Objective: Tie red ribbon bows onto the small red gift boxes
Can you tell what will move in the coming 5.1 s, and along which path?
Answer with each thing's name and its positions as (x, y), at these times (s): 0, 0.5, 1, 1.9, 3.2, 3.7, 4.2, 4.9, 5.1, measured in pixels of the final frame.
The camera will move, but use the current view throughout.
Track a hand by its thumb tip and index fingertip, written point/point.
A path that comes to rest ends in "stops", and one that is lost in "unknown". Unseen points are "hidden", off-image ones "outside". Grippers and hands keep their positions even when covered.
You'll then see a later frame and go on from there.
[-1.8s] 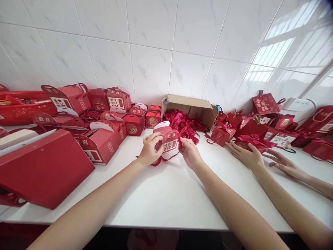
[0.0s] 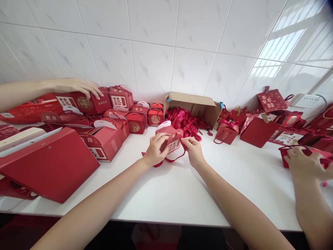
small red gift box with cord handle: (171, 142) (171, 141) (171, 142) (172, 142) (172, 140) (171, 138) (166, 133) (170, 136) (170, 136)
red satin ribbon: (178, 156) (178, 155) (178, 155) (179, 156) (182, 142) (179, 149) (174, 147) (178, 156) (178, 156)
left hand: (169, 146)/(172, 140) (168, 146)/(172, 140) (168, 146)/(173, 141) (168, 148)/(173, 141) (167, 145)/(174, 140) (165, 142)/(172, 139) (160, 142)/(166, 142) (170, 151)/(171, 154) (170, 151)/(170, 154)
right hand: (182, 138)/(184, 144) (183, 137)/(184, 143) (182, 137)/(183, 142) (183, 138)/(184, 143) (183, 137)/(186, 129) (181, 139)/(181, 138) (181, 139)/(181, 139) stops

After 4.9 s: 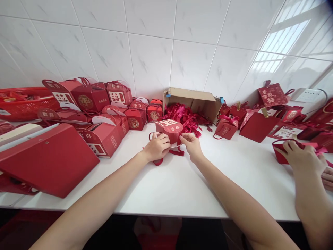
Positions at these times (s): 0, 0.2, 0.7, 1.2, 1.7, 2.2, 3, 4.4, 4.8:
small red gift box with cord handle: (169, 132) (169, 132) (170, 132) (170, 132) (170, 132) (170, 132) (171, 133) (183, 132) (175, 128)
red satin ribbon: (177, 151) (177, 151) (177, 152) (177, 152) (177, 152) (178, 152) (178, 152) (181, 116) (177, 105)
left hand: (169, 146)/(170, 150) (170, 147)/(169, 150) (170, 146)/(169, 149) (170, 146)/(169, 149) (171, 147)/(170, 150) (171, 148)/(171, 150) (171, 148)/(170, 151) (189, 138)/(181, 144) (177, 106)/(173, 105)
right hand: (179, 136)/(180, 136) (179, 136)/(181, 136) (180, 137)/(180, 136) (180, 137)/(180, 135) (180, 136)/(180, 135) (181, 135)/(184, 132) (180, 137)/(180, 132) (182, 111)/(181, 111) (181, 98)/(177, 97)

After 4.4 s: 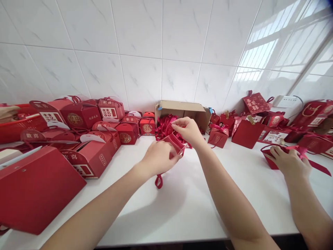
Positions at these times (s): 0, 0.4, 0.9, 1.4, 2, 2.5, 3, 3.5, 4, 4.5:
small red gift box with cord handle: (174, 147) (164, 146) (161, 146) (160, 148) (158, 150) (159, 157) (159, 167) (157, 165) (156, 166) (161, 165)
red satin ribbon: (172, 131) (166, 122) (155, 121) (146, 117) (144, 118) (144, 116) (151, 123) (151, 120) (150, 120) (146, 115)
left hand: (180, 153)/(172, 160) (166, 123)/(163, 121) (153, 113)/(153, 118) (142, 109)/(142, 112) (140, 107)/(140, 110) (141, 104)/(142, 108) (152, 108)/(150, 108) (149, 105)/(150, 104) (149, 106)/(148, 105) (140, 99)/(139, 98)
right hand: (172, 125)/(171, 126) (168, 116)/(165, 115) (172, 115)/(173, 112) (173, 134)/(175, 138) (187, 115)/(181, 120) (195, 110)/(191, 112) (198, 103)/(196, 112) (200, 102)/(197, 103) (196, 105)/(195, 107) (199, 103)/(199, 103)

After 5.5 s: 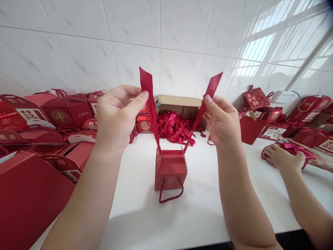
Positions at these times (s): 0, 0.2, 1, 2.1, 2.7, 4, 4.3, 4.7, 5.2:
small red gift box with cord handle: (171, 170) (171, 170) (171, 170) (174, 175) (174, 175) (176, 173) (176, 174) (184, 179) (187, 178)
red satin ribbon: (152, 114) (155, 118) (164, 126) (173, 160) (173, 161) (176, 161) (179, 162) (187, 156) (189, 146)
left hand: (147, 95)/(146, 93) (156, 97)/(156, 97) (167, 113)/(165, 103) (117, 165)/(118, 162) (168, 159)/(167, 155) (169, 164)/(160, 174) (162, 155)/(148, 168) (184, 164)/(183, 160) (186, 154)/(183, 152)
right hand: (207, 98)/(204, 99) (203, 99)/(201, 100) (183, 120)/(174, 123) (236, 155)/(236, 158) (179, 170)/(173, 146) (187, 159)/(197, 168) (191, 159)/(197, 168) (196, 153)/(193, 163) (201, 148)/(192, 148)

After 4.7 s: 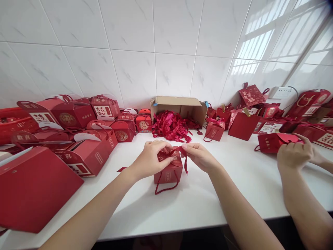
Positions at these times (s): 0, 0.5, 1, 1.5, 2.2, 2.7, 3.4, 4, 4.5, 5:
small red gift box with cord handle: (169, 167) (171, 166) (169, 168) (167, 167) (170, 171) (172, 169) (167, 170) (163, 172) (164, 170) (162, 175)
red satin ribbon: (176, 149) (178, 140) (170, 146) (169, 149) (172, 161) (172, 159) (170, 156) (169, 158) (169, 156) (165, 160)
left hand: (173, 156)/(173, 153) (175, 148)/(174, 147) (168, 143)/(165, 149) (162, 150)/(155, 156) (177, 138)/(177, 145) (170, 146)/(165, 146) (166, 154)/(165, 150) (164, 154)/(166, 152) (167, 154)/(166, 154) (164, 160)/(167, 160)
right hand: (183, 146)/(181, 156) (187, 142)/(180, 142) (170, 150)/(166, 145) (170, 149)/(167, 151) (172, 154)/(174, 161) (170, 151)/(169, 159) (171, 152)/(170, 151) (169, 154)/(168, 158) (167, 151)/(165, 158) (174, 156)/(173, 153)

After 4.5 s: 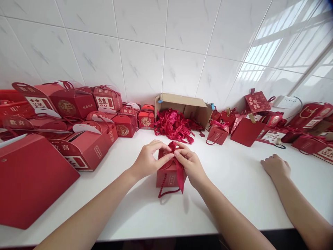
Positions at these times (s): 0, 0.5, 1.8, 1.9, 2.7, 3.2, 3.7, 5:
small red gift box with cord handle: (171, 171) (169, 176) (165, 178) (165, 177) (164, 176) (164, 177) stops
red satin ribbon: (175, 156) (171, 160) (169, 165) (169, 163) (167, 163) stops
left hand: (173, 153)/(171, 153) (169, 159)/(172, 160) (167, 158)/(171, 160) (166, 157)/(170, 159) (164, 158)/(171, 159) (163, 157)/(168, 159) (163, 163)/(163, 164) (170, 159)/(160, 164)
right hand: (174, 150)/(170, 157) (179, 156)/(178, 153) (171, 167)/(163, 169) (172, 170)/(165, 170) (177, 163)/(162, 166) (176, 164)/(163, 172) (175, 165)/(162, 173) (177, 163)/(165, 174)

